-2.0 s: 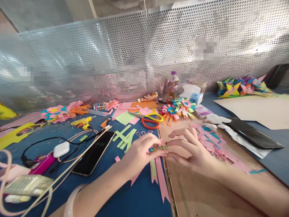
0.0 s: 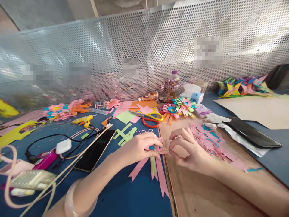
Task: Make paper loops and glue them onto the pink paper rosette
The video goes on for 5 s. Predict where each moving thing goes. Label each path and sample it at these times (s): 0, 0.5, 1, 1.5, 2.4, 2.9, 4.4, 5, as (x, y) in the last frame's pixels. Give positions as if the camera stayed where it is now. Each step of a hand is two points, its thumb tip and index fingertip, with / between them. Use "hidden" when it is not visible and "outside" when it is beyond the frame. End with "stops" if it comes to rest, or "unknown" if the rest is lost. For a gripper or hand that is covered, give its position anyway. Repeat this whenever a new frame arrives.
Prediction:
left hand: (161, 157)/(164, 150) (161, 157)/(163, 150) (161, 157)/(162, 151) (160, 158)/(162, 152) (162, 158)/(163, 149) (161, 149)/(162, 146) (159, 144)/(160, 149) (160, 142)/(160, 148)
right hand: (174, 150)/(172, 151) (173, 150)/(171, 151) (173, 151)/(171, 151) (174, 151)/(172, 152) (172, 152)/(170, 151) (171, 142)/(172, 150) (170, 147)/(168, 145) (170, 149)/(166, 147)

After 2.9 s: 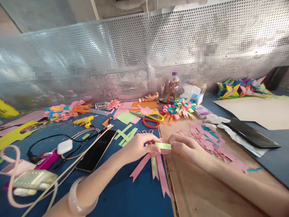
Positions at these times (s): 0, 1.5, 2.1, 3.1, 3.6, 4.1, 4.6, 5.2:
left hand: (162, 149)/(163, 146) (160, 144)/(161, 149) (161, 143)/(161, 148) (165, 152)/(165, 145) (166, 154)/(165, 146) (163, 150)/(163, 146) (162, 149)/(164, 133) (165, 151)/(166, 136)
right hand: (172, 142)/(172, 150) (171, 147)/(169, 145) (171, 149)/(167, 147) (170, 147)/(170, 151) (171, 147)/(170, 151) (168, 149)/(166, 146) (171, 146)/(171, 150) (171, 147)/(171, 152)

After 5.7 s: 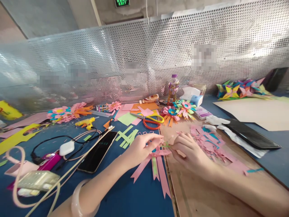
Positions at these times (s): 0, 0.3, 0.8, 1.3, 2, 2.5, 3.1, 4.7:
light green paper loop: (165, 145) (164, 146) (162, 144) (146, 140) (132, 136) (136, 128) hidden hidden
yellow hot glue gun: (86, 123) (86, 123) (86, 123) (86, 123) (86, 123) (85, 124) (104, 108) (136, 98)
left hand: (161, 140)/(164, 138) (163, 141)/(162, 146) (157, 139)/(159, 143) (135, 123)/(136, 125) (121, 134)/(120, 131) (100, 126)/(96, 124) (105, 114)/(104, 112) (126, 130)/(124, 130)
right hand: (173, 148)/(173, 153) (173, 151)/(172, 156) (170, 148)/(167, 142) (150, 128)/(150, 129) (128, 139)/(133, 136) (129, 141)/(130, 138) (127, 124)/(128, 127) (132, 106)/(130, 107)

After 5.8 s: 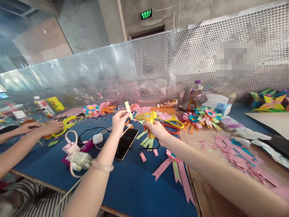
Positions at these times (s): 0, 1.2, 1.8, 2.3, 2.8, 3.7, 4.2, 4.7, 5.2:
yellow hot glue gun: (148, 118) (148, 119) (148, 119) (148, 119) (148, 120) (140, 108) (126, 114) (111, 121) (111, 121)
light green paper strip: (129, 110) (130, 110) (130, 111) (130, 111) (130, 112) (127, 108) (125, 107) (126, 107) (152, 120)
left hand: (130, 113)/(129, 111) (132, 114)/(131, 112) (132, 114)/(131, 113) (132, 115)/(131, 113) (133, 115)/(131, 113) (131, 112)/(128, 111) (129, 109)/(126, 109) (130, 109)/(128, 109) (154, 125)/(153, 120)
right hand: (143, 121)/(142, 126) (142, 125)/(142, 126) (143, 125)/(142, 125) (143, 125)/(143, 126) (143, 126)/(143, 127) (132, 110)/(132, 110) unknown

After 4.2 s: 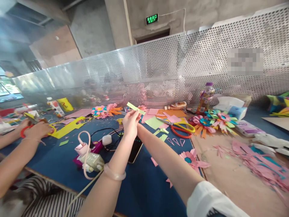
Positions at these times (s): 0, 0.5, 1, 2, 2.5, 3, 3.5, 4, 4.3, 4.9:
yellow hot glue gun: (135, 115) (120, 121) stops
light green paper strip: (136, 108) (137, 109) (164, 122) (174, 131) (175, 127) (176, 127) (176, 127) (177, 128) (176, 127) (174, 126)
left hand: (140, 110)/(137, 110) (142, 111)/(140, 110) (167, 128)/(165, 122) (174, 129)/(173, 128) (173, 126)/(175, 123) (177, 128)/(178, 124) (177, 128)/(178, 124) (177, 129)/(179, 127) (177, 129)/(178, 128) (175, 127)/(175, 125)

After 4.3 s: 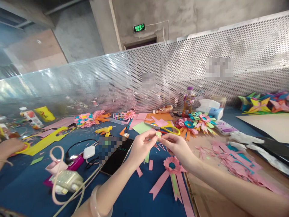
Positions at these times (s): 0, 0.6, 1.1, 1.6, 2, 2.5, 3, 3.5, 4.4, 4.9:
left hand: (158, 137)/(160, 134) (157, 134)/(158, 132) (158, 136)/(159, 132) (161, 139)/(162, 135) (161, 140)/(163, 136) (159, 135)/(163, 139) (156, 135)/(155, 132) (158, 137)/(158, 133) (163, 144)/(160, 124) (164, 144)/(161, 125)
right hand: (159, 137)/(161, 143) (163, 137)/(162, 140) (163, 136)/(162, 134) (164, 138)/(164, 138) (165, 138)/(165, 139) (166, 140)/(166, 140) (167, 133)/(167, 138) (164, 140)/(168, 141) stops

